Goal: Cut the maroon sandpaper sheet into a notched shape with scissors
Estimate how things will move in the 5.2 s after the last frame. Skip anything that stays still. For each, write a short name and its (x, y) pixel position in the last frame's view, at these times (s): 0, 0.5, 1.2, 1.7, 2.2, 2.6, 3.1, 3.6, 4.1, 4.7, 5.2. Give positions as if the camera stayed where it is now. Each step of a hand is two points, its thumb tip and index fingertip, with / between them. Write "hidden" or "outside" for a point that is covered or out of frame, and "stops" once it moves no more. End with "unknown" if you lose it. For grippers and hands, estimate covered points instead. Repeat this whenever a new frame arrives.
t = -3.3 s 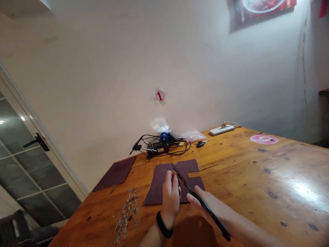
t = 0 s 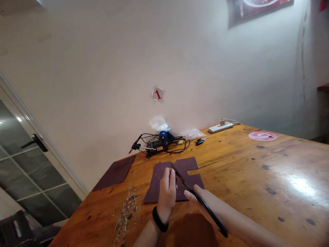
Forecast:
black-handled scissors: (193, 192) (193, 193) (193, 192) (193, 192) (193, 192) (192, 190) (193, 191) (191, 188) (191, 186) stops
left hand: (174, 170)/(176, 178) (177, 171)/(177, 179) (179, 172)/(176, 178) (179, 172)/(177, 178) (179, 172)/(176, 179) (178, 171)/(175, 178) (176, 170)/(174, 176) (178, 171)/(176, 174) (177, 171)/(177, 169) (178, 171)/(176, 168) (177, 170)/(174, 177)
right hand: (183, 192)/(190, 201) (183, 195)/(193, 200) (185, 195)/(195, 198) (185, 195)/(194, 197) (186, 196)/(196, 194) (186, 197)/(196, 191) (182, 196)/(193, 198) (185, 195)/(195, 191) (187, 193)/(195, 186) (188, 195)/(195, 185) (185, 193)/(194, 193)

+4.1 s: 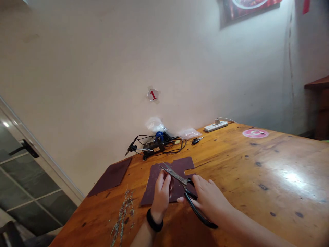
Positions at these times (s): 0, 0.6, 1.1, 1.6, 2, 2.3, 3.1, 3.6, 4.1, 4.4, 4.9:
black-handled scissors: (187, 187) (187, 186) (188, 187) (188, 185) (195, 179) (195, 180) (188, 180) (192, 182) (194, 179) (195, 179) (194, 181)
tiny metal piece: (166, 173) (166, 173) (167, 172) (167, 170) (181, 182) (183, 184) hidden hidden (183, 181) (184, 183) (184, 184)
left hand: (172, 172)/(172, 171) (172, 173)/(171, 170) (171, 172)/(169, 179) (170, 171)/(169, 176) (180, 182)/(178, 189) (184, 184)/(180, 192) (185, 184)/(183, 191) (186, 183)/(185, 192) (184, 182)/(182, 190) (187, 185)/(183, 192) (187, 186)/(182, 194)
right hand: (182, 194)/(191, 187) (183, 196)/(191, 186) (180, 195)/(189, 194) (181, 188)/(190, 197) (184, 182)/(188, 181) (186, 184)/(188, 180) (187, 182)/(190, 175) (186, 182)/(194, 172) (184, 181)/(190, 177) (186, 184)/(190, 178) (187, 185)/(191, 179)

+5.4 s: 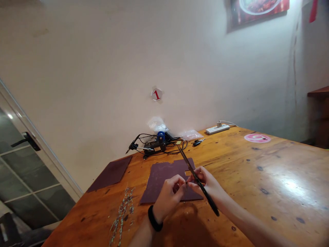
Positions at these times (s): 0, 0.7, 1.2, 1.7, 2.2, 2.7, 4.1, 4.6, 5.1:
black-handled scissors: (197, 179) (197, 179) (197, 177) (196, 179) (196, 179) (189, 186) hidden (190, 190) (187, 195)
tiny metal piece: (186, 183) (187, 185) (186, 183) (188, 183) (186, 183) (170, 168) (173, 172) (174, 172) (167, 177)
left hand: (189, 183)/(185, 191) (187, 185)/(185, 190) (186, 186)/(185, 190) (185, 190)/(186, 192) (183, 189)/(185, 193) (171, 169)/(171, 176) (176, 174)/(177, 181) (177, 171)/(177, 180) (169, 176)/(169, 185)
right hand: (189, 183)/(193, 178) (189, 183)/(194, 180) (190, 181)/(194, 178) (190, 184)/(193, 180) (188, 184)/(193, 181) (182, 185)/(191, 192) unknown

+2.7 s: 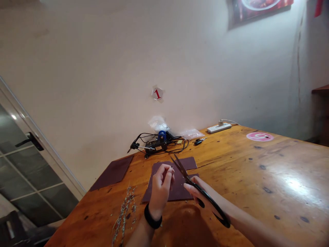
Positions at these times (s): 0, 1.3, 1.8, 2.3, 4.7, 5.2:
black-handled scissors: (191, 185) hidden (192, 189) (189, 194) hidden (190, 194)
tiny metal piece: (172, 167) (175, 171) (176, 171) (169, 176) stops
left hand: (173, 168)/(173, 175) (178, 173)/(179, 180) (179, 170)/(179, 179) (171, 175)/(171, 184) (172, 175)/(173, 184) (174, 174)/(174, 184)

